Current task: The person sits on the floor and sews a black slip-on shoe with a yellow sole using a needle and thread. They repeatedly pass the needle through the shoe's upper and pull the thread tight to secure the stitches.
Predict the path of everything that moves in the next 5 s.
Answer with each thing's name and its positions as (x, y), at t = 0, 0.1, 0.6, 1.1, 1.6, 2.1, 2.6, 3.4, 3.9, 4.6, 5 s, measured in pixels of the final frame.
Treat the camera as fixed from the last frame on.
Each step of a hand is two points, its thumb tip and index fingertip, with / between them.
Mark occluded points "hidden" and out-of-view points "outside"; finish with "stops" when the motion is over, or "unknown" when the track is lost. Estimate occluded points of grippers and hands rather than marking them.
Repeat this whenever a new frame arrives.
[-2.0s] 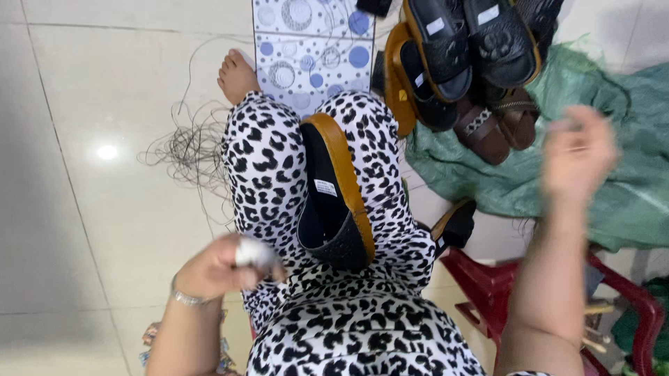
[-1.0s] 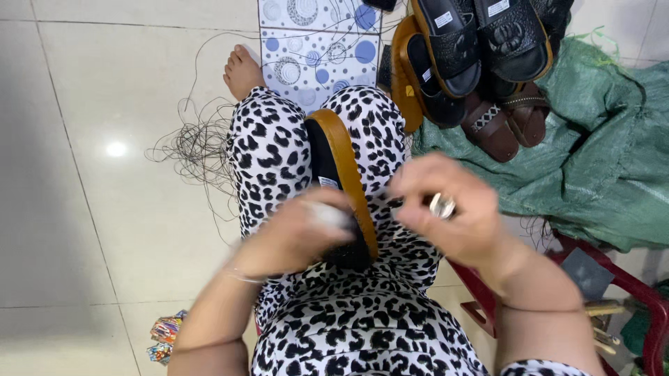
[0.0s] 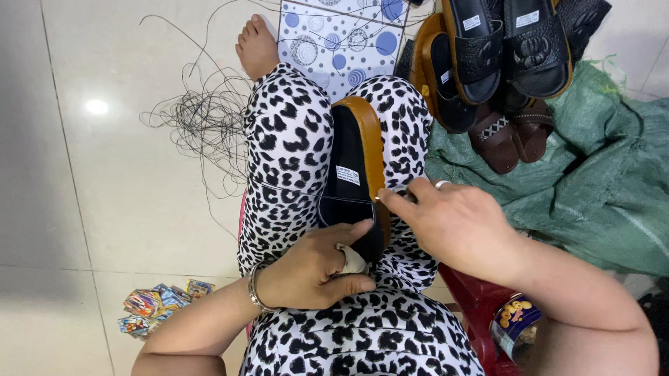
black slip-on shoe with yellow sole: (354, 183) (355, 183) (358, 185) (361, 184) (360, 187) (364, 185) (360, 185) (362, 186) (363, 186) (364, 195) (356, 186)
sewing awl needle with handle: (402, 194) (377, 196) (390, 201) (388, 202) (386, 203) (400, 202) (413, 200) (444, 201) (431, 201) hidden hidden
black sewing thread: (329, 198) (329, 198) (367, 208) (350, 201) (354, 200) (395, 198) (371, 205) (396, 202) (389, 201) (387, 192) (362, 210)
left hand: (372, 287)/(338, 281) (371, 284)/(346, 280) (370, 250)/(370, 242) (344, 201)/(333, 200) (359, 212)/(354, 207) (353, 194)/(353, 172) (363, 222)/(356, 189) (365, 198)/(359, 161) (364, 200)/(359, 167) (356, 217)/(359, 193) (308, 230)/(326, 231)
right hand: (427, 212)/(391, 195) (393, 203)/(391, 197) (391, 206)/(386, 186) (388, 209)/(386, 189) (388, 210)/(384, 190) (477, 203)/(461, 181) (414, 211)/(393, 203) (431, 206)/(419, 195) (409, 196)/(404, 199) (460, 158)/(451, 152) (523, 151)/(523, 137)

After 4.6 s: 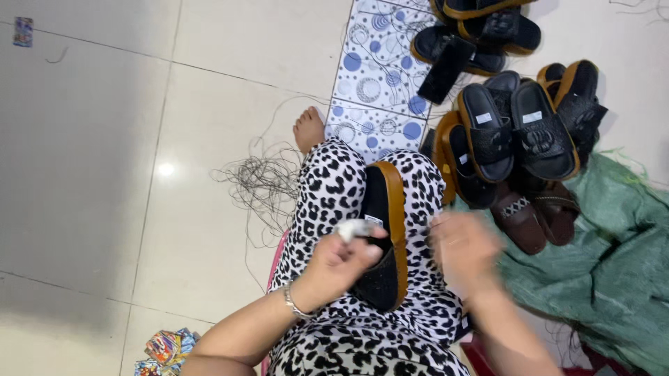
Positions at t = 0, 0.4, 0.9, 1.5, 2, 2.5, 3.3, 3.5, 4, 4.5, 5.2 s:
sewing awl needle with handle: hidden hidden hidden (426, 235) (419, 239) (403, 239) (428, 249) (442, 268) (438, 261) (435, 255) (429, 245)
black sewing thread: (402, 238) (380, 251) (326, 210) (307, 232) (354, 241) (375, 236) (402, 240) (400, 256) (372, 255) (330, 208) (275, 220)
left hand: (373, 251)/(377, 233) (333, 255)/(348, 260) (235, 160)/(267, 165) (211, 196)/(206, 201) (394, 280)/(360, 287) (372, 259)/(364, 262) (385, 237)/(380, 226) (366, 228)/(353, 230) (337, 271)/(317, 278) (232, 160)/(265, 162) (185, 188)/(186, 205)
right hand: (470, 218)/(461, 212) (526, 215)/(525, 202) (433, 224)/(425, 251) (428, 256)/(409, 234) (418, 249)/(407, 244) (399, 247)/(398, 224) (418, 248)/(418, 265) (418, 267)/(411, 278) (647, 186)/(652, 184) (411, 252)/(401, 258) (447, 242)/(430, 210)

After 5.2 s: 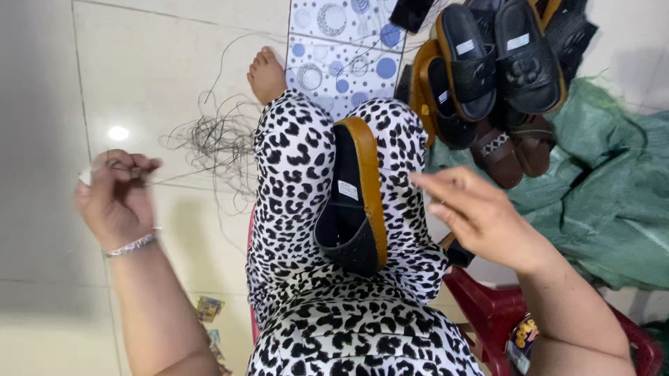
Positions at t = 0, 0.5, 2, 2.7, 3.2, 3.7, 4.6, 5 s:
sewing awl needle with handle: (413, 208) (408, 200) (424, 218) hidden hidden (419, 184) (377, 196) (379, 200)
black sewing thread: (240, 193) (271, 199) (389, 220) (356, 217) (296, 180) (236, 180) (356, 198) (355, 200)
left hand: (121, 172)/(128, 191) (372, 219)/(359, 162) (341, 191)/(340, 183) (301, 230)/(317, 227) (182, 110)/(227, 122) (132, 160)/(144, 174) (360, 218)/(347, 185) (365, 205)/(355, 200)
right hand: (433, 204)/(412, 172) (409, 214)/(386, 202) (403, 225)/(401, 237) (498, 152)/(499, 132) (414, 170)/(408, 201) (424, 195)/(404, 166) (380, 198)/(369, 183) (390, 207)/(377, 187)

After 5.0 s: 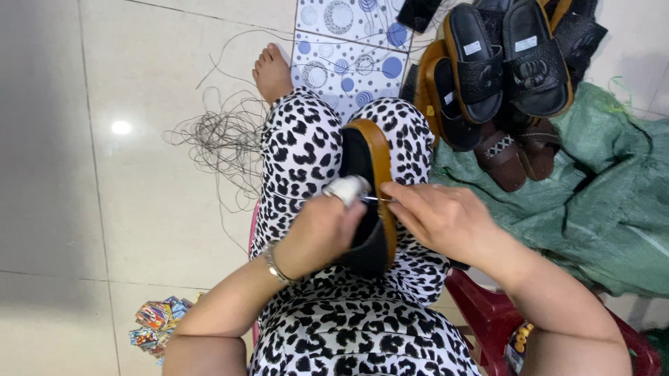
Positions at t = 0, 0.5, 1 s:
sewing awl needle with handle: (387, 200) (406, 207) (424, 215)
black sewing thread: (362, 198) (398, 201) (394, 194)
left hand: (371, 203)/(362, 198) (377, 196)/(371, 186) (378, 197)/(374, 176)
right hand: (397, 206)/(385, 186) (436, 219)/(443, 242) (417, 187)/(412, 199)

